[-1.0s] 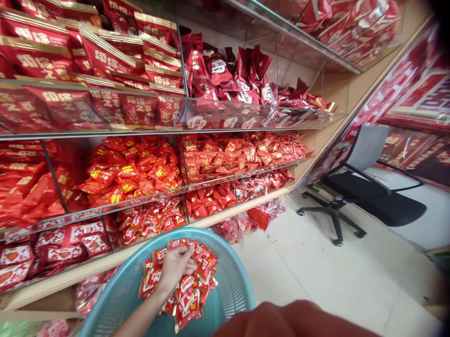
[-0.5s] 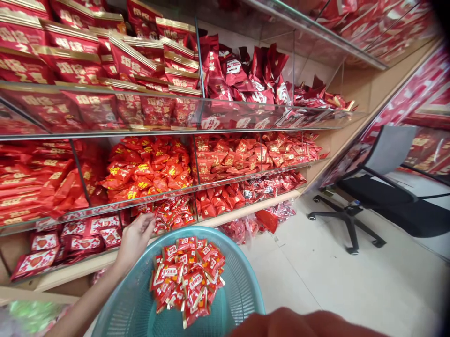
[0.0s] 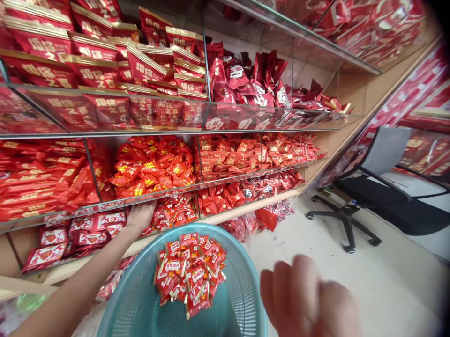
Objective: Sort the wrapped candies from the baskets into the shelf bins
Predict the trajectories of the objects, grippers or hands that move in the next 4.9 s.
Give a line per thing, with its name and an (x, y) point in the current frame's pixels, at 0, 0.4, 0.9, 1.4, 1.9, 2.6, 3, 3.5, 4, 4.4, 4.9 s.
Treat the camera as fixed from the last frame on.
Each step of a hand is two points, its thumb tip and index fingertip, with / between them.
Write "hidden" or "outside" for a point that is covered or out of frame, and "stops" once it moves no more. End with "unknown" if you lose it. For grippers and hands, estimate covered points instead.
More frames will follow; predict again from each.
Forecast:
small red wrapped candy: hidden hidden (208, 250) (211, 249) (207, 257) (209, 270) (204, 281) (163, 257) hidden hidden hidden
left hand: (151, 209)/(158, 199) (167, 225)/(172, 206) (201, 249)/(205, 250) (205, 254)/(202, 264) (200, 252)/(202, 253) (206, 266)/(206, 261) (204, 275)/(205, 271) (177, 254)/(171, 248) (181, 252)/(179, 245) (171, 235)/(173, 234) (159, 215)/(157, 203)

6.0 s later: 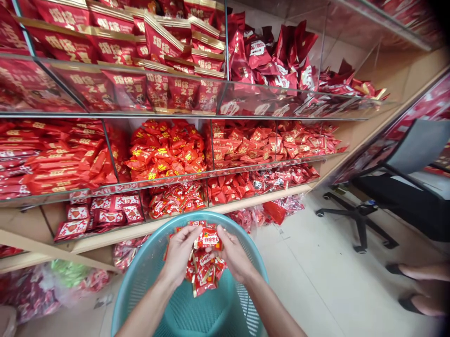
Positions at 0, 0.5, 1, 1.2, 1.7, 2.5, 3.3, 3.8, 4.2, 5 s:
small red wrapped candy: (209, 239) (210, 256) (210, 264) (206, 246) (213, 229) hidden hidden hidden hidden hidden
left hand: (202, 229)/(204, 227) (203, 247)/(205, 246) (205, 253)/(208, 253) (200, 240)/(203, 240) (210, 223)/(212, 220) (187, 199)/(188, 194) (184, 197)/(189, 191) (198, 221)/(200, 219) (200, 224)/(203, 224) (199, 229)/(199, 228)
right hand: (219, 229)/(205, 235) (221, 240)/(205, 247) (220, 246)/(206, 255) (226, 242)/(216, 250) (228, 242)/(223, 243) (226, 247)/(221, 246) (225, 247)/(221, 247) (211, 225)/(206, 223) (215, 227)/(209, 231) (218, 227)/(216, 230)

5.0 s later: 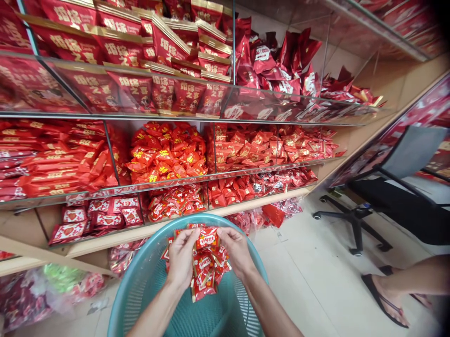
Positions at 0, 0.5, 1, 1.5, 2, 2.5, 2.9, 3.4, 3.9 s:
small red wrapped candy: (207, 239) (206, 246) (178, 251) (201, 261) hidden hidden hidden hidden hidden
left hand: (200, 232)/(200, 231) (200, 236)/(201, 235) (174, 241)/(170, 236) (200, 252)/(198, 252) (198, 268)/(205, 260) (214, 286)/(219, 257) (210, 297)/(223, 281) (213, 298)/(226, 283) (184, 201)/(177, 194)
right hand: (220, 230)/(217, 233) (213, 237)/(211, 238) (227, 229)/(225, 229) (199, 278)/(206, 283) (201, 274)/(203, 277) (209, 271)/(217, 280) (210, 266)/(218, 277) (211, 261)/(218, 273) (223, 234)/(223, 249)

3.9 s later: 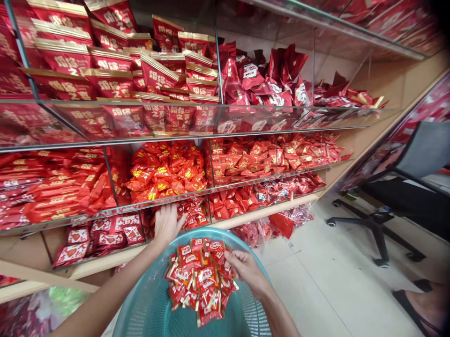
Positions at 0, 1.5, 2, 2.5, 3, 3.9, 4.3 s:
small red and white wrapped candy: hidden (225, 259) (224, 258) (222, 261) (216, 239) (219, 246) (221, 247)
left hand: (186, 215)/(179, 209) (219, 263)/(219, 282) (218, 265)/(212, 283) (222, 265)/(218, 271) (218, 245)/(216, 247) (224, 252)/(226, 250) (223, 252)/(223, 253)
right hand: (226, 251)/(227, 268) (231, 248)/(227, 259) (232, 247)/(224, 256) (226, 251)/(222, 262) (222, 252)/(217, 246) (228, 249)/(221, 249) (229, 250)/(223, 253)

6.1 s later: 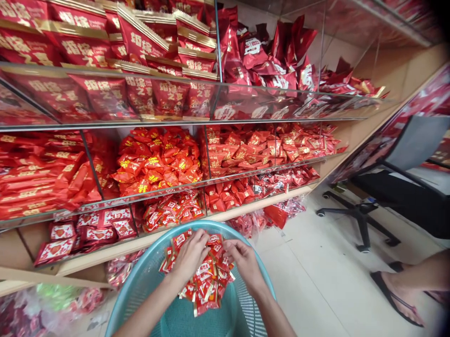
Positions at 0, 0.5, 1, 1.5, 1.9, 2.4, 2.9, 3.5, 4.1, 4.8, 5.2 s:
small red and white wrapped candy: hidden hidden hidden hidden (214, 242) (218, 245) (220, 249) (217, 268) (209, 254) (209, 278) (199, 259)
right hand: (228, 242)/(224, 246) (222, 251)/(224, 265) (223, 252)/(225, 266) (222, 252)/(225, 266) (226, 242)/(215, 245) (226, 243)/(219, 247) (228, 244)/(222, 253) (222, 256)/(223, 274) (214, 267)/(209, 267) (215, 272)/(212, 276) (229, 245)/(225, 256)

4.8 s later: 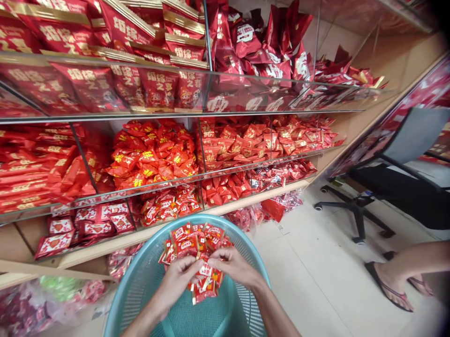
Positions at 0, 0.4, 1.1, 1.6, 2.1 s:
small red and white wrapped candy: (205, 269) (195, 251) (199, 240) hidden hidden
left hand: (206, 264)/(204, 271) (195, 247)/(193, 253) (199, 238)/(198, 234) (146, 245)/(144, 240) (146, 274)/(153, 265)
right hand: (210, 262)/(208, 267) (224, 237)/(220, 247) (227, 234)/(222, 242) (226, 236)/(221, 243) (233, 231)/(230, 235)

